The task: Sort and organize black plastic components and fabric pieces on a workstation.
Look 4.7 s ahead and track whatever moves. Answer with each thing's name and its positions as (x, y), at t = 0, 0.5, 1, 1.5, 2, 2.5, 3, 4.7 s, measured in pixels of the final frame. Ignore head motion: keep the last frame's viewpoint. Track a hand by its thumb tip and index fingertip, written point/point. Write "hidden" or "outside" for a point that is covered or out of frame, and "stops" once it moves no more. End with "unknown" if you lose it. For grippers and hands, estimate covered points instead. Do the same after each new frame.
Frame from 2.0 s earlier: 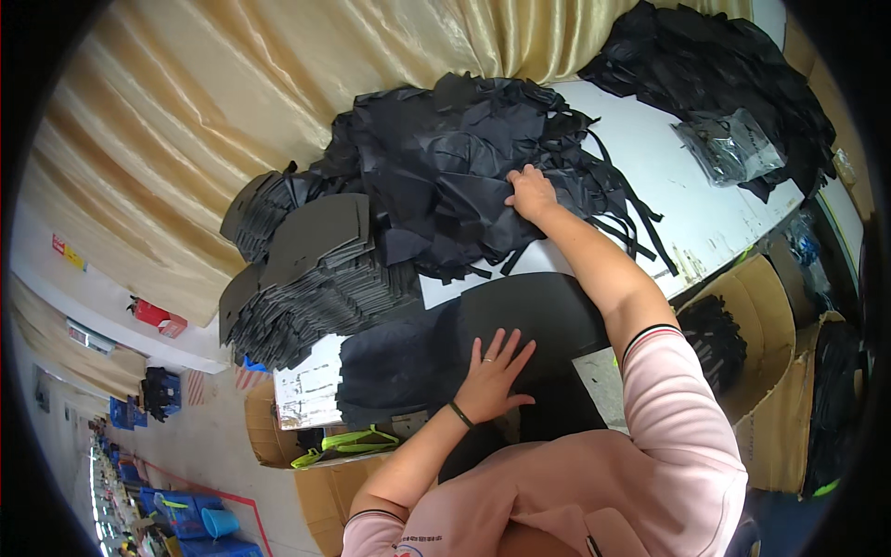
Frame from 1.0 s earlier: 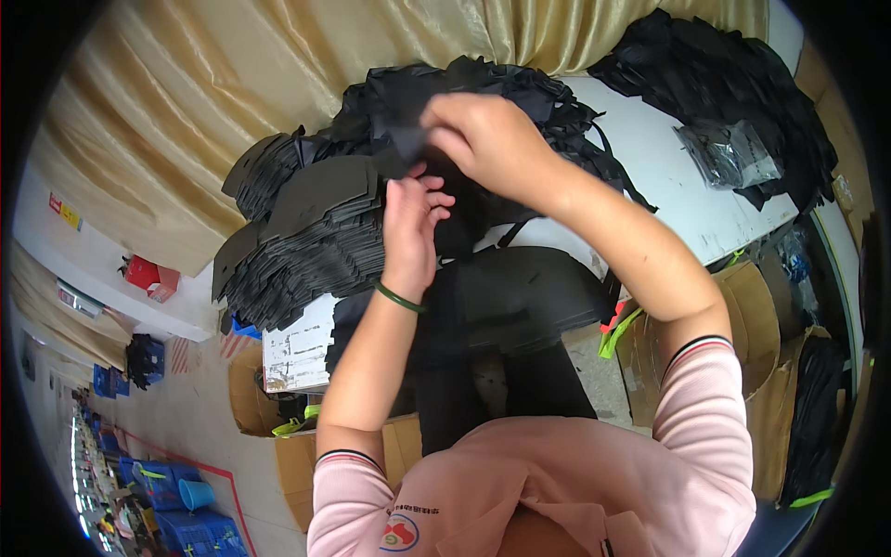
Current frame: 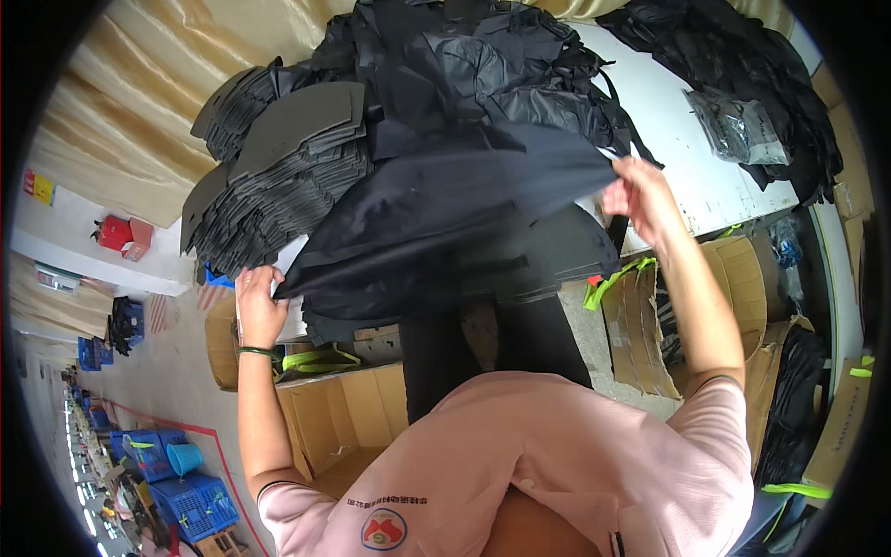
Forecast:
black fabric piece with strap: (445, 206) (453, 256) (438, 256) (442, 260) (429, 262) (434, 262) (440, 259) (413, 250)
black slotted plastic panel: (303, 118) (303, 118) (303, 118) (303, 118) (303, 118) (303, 118) (303, 118) (417, 168)
left hand: (282, 294)/(279, 281) (314, 323)/(314, 311) (297, 307)/(297, 296) (308, 323)/(317, 308) (287, 304)/(285, 291) (379, 299)/(388, 287) (267, 301)/(279, 277) (353, 238)/(392, 196)
right hand: (618, 161)/(618, 173) (583, 253)/(594, 226) (546, 261)/(527, 250) (539, 294)/(525, 270) (543, 304)/(526, 277) (545, 302)/(524, 277) (541, 292)/(523, 267) (486, 258)/(453, 222)

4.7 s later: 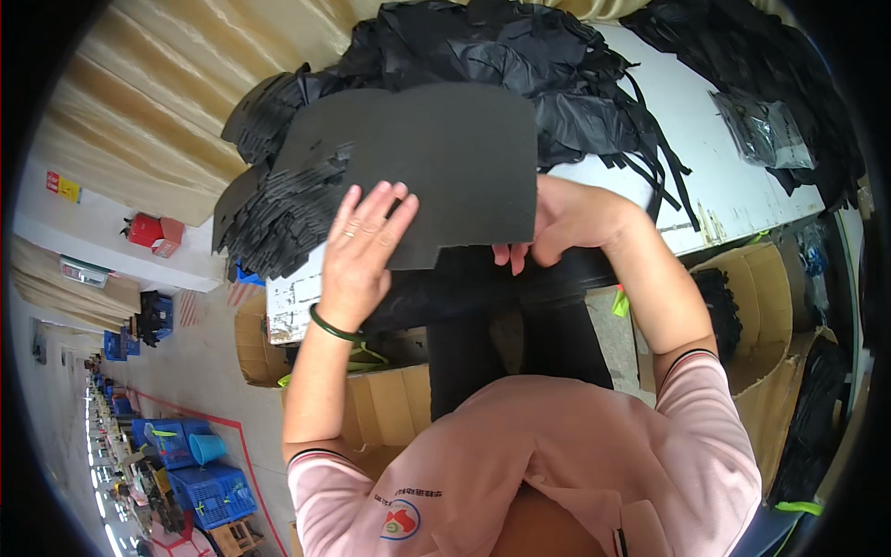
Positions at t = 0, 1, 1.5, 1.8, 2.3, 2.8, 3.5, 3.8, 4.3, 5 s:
black fabric piece with strap: hidden hidden (457, 126) (457, 126) (457, 126) (457, 126) (482, 92) (468, 67) (434, 100) (490, 256)
black slotted plastic panel: (443, 174) (539, 244) (534, 243) (537, 247) (535, 245) (546, 245) (587, 248) (587, 248) (587, 248) hidden
left hand: (381, 241)/(419, 201) (395, 289)/(413, 287) (524, 275)/(531, 265) (526, 280)/(533, 267) (527, 280)/(534, 267) (550, 335)/(561, 278) (543, 210)/(515, 157) (482, 82)/(411, 45) (432, 173)/(401, 155) (351, 315)/(355, 298)
right hand: (510, 263)/(478, 227) (594, 238)/(599, 229) (594, 248)/(599, 228) (598, 255)/(600, 231) (597, 251)/(600, 228) (603, 229)/(612, 215) (498, 3)/outside outside unknown

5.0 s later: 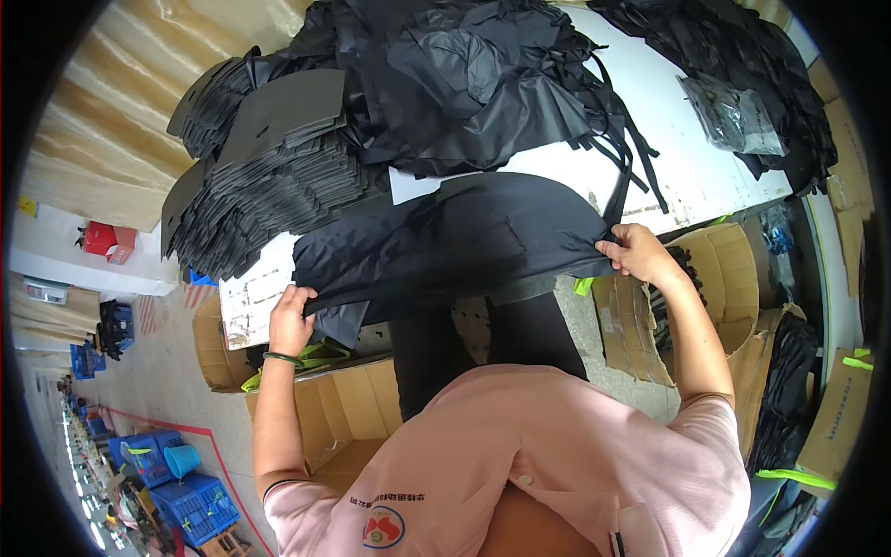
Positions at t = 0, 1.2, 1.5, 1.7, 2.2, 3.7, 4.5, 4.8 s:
black fabric piece with strap: (452, 244) (436, 250) (389, 259) stops
black slotted plastic panel: (285, 111) (285, 111) (285, 111) (285, 111) (281, 110) (483, 226) (516, 225) (514, 231)
left hand: (308, 314)/(311, 296) (308, 319)/(306, 305) (280, 281)/(297, 255) (299, 206)/(300, 163) (264, 167)/(255, 142) (200, 291)/(185, 272) (481, 262)/(505, 253) (500, 266)/(503, 252)
right hand: (601, 246)/(613, 253) (532, 325)/(505, 262) (457, 283)/(416, 198) (372, 255)/(345, 204) (381, 248)/(376, 242) (540, 220)/(538, 202) (569, 215)/(565, 203) (562, 235)/(567, 209)

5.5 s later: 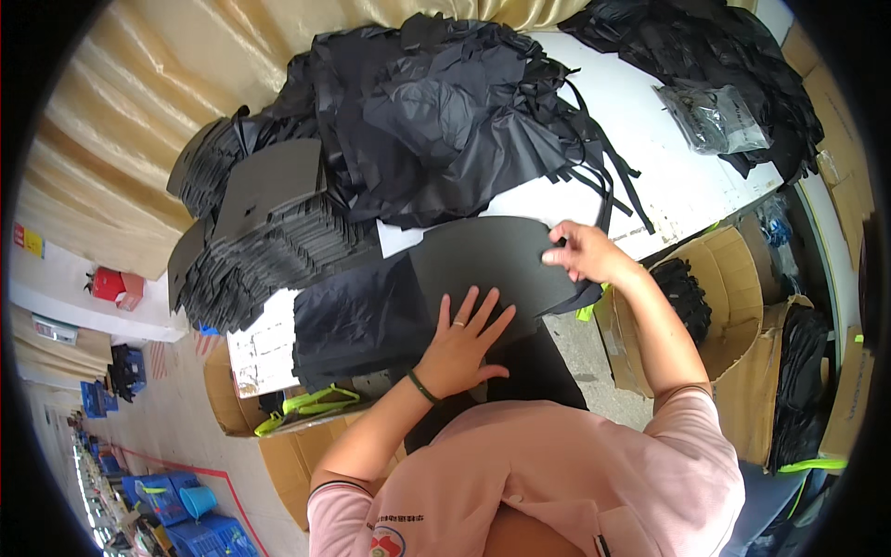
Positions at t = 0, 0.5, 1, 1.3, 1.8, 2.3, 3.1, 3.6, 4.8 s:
black fabric piece with strap: (445, 174) (455, 166) (405, 161) (364, 146) (357, 162) (278, 206) (444, 287) (429, 297) (378, 311)
black slotted plastic panel: (490, 274) (509, 285) (509, 285) (509, 285) (509, 285) (509, 285) hidden hidden hidden
left hand: (509, 377)/(517, 320) (500, 332)/(486, 263) (375, 118)/(375, 106) (322, 135)/(318, 119) (287, 174)/(270, 180) (385, 173)/(340, 161) (334, 359)/(336, 349) (306, 368)/(307, 359) (267, 242)/(258, 220)
right hand: (549, 253)/(556, 238) (508, 121)/(535, 130) (420, 151)/(403, 87) (374, 59)/(379, 55) (256, 127)/(250, 102) (65, 192)/(96, 195) (579, 282)/(595, 272) (526, 363)/(492, 316) (355, 280)/(359, 283)

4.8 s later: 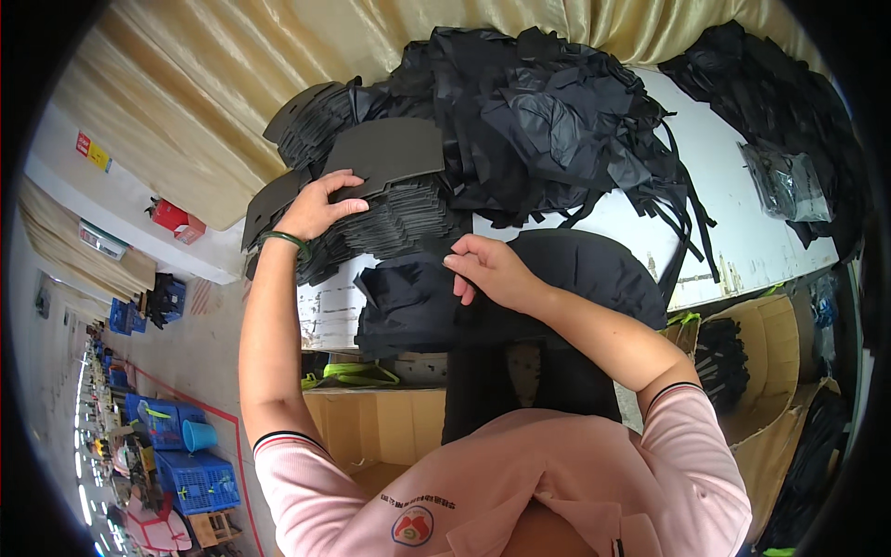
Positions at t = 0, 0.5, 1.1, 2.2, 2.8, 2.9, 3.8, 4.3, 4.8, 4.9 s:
black slotted plastic panel: (383, 153) (331, 121) (501, 218) (527, 281) (573, 288) stops
left hand: (367, 208)/(359, 186) (333, 201)/(320, 173) (421, 262)/(459, 226) (499, 299)/(493, 296) (327, 325)/(329, 337) (350, 324)/(356, 335) (560, 321)/(569, 313) (560, 320)/(572, 316) (581, 397)/(596, 366) (562, 375)/(584, 324)
right hand: (450, 261)/(452, 266) (439, 273)/(445, 278) (518, 270)/(497, 235) (576, 282)/(579, 268) (618, 284)/(621, 266) (620, 286)/(623, 269) (621, 283)/(627, 262) (621, 285)/(626, 257) (621, 286)/(626, 267) (622, 279)/(628, 264)

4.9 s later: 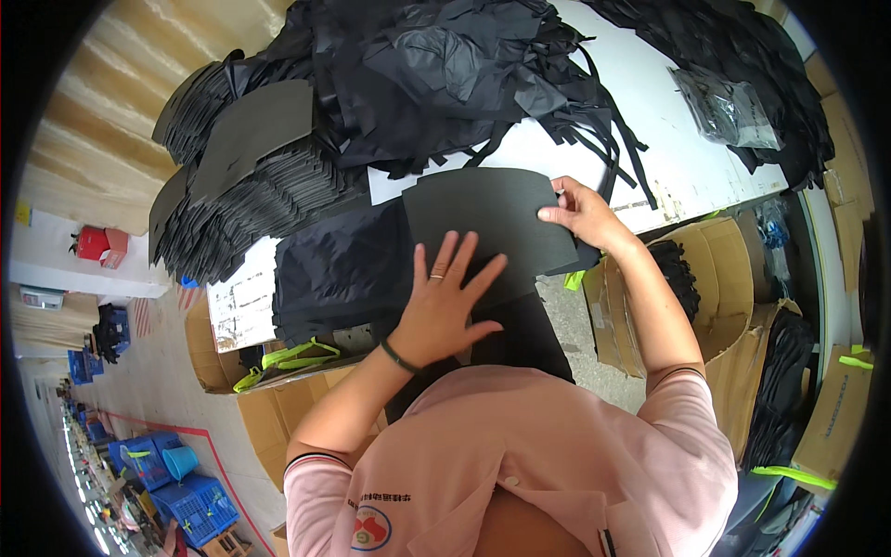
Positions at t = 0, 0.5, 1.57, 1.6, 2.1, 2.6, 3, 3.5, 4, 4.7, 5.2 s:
black fabric piece with strap: (355, 265) (355, 265) (355, 265) (354, 286) (339, 341) (322, 460) (366, 454) (368, 415) hidden hidden hidden
black slotted plastic panel: (487, 230) (488, 232) (518, 229) (514, 235) (494, 257) (354, 396) (398, 399) (392, 376) (392, 376) hidden hidden
stack of layered black fabric and panels: (425, 262) (425, 262) (417, 264) (416, 270) (407, 314) (352, 421) (403, 420) (404, 389) (404, 389) hidden hidden
bunch of black fabric with straps: hidden hidden hidden hidden hidden hidden hidden hidden hidden (639, 550) (669, 515)
left hand: (488, 331)/(503, 272) (478, 313)/(497, 263) (423, 326)/(441, 312) (399, 319)/(425, 307) (338, 344)/(343, 331) (354, 439)/(352, 439) (414, 442)/(424, 438) (423, 426)/(431, 424) (372, 399)/(375, 398) (726, 492)/(727, 491) (420, 303)/(419, 302)
right hand: (544, 213)/(550, 196) (552, 189)/(565, 200) (562, 229)/(565, 208) (567, 234)/(571, 211) (539, 263)/(546, 193) (350, 402)/(314, 373) (390, 406)/(357, 387) (395, 399)/(383, 385) (396, 369)/(391, 356) (452, 332)/(454, 307) (696, 479)/(698, 477)

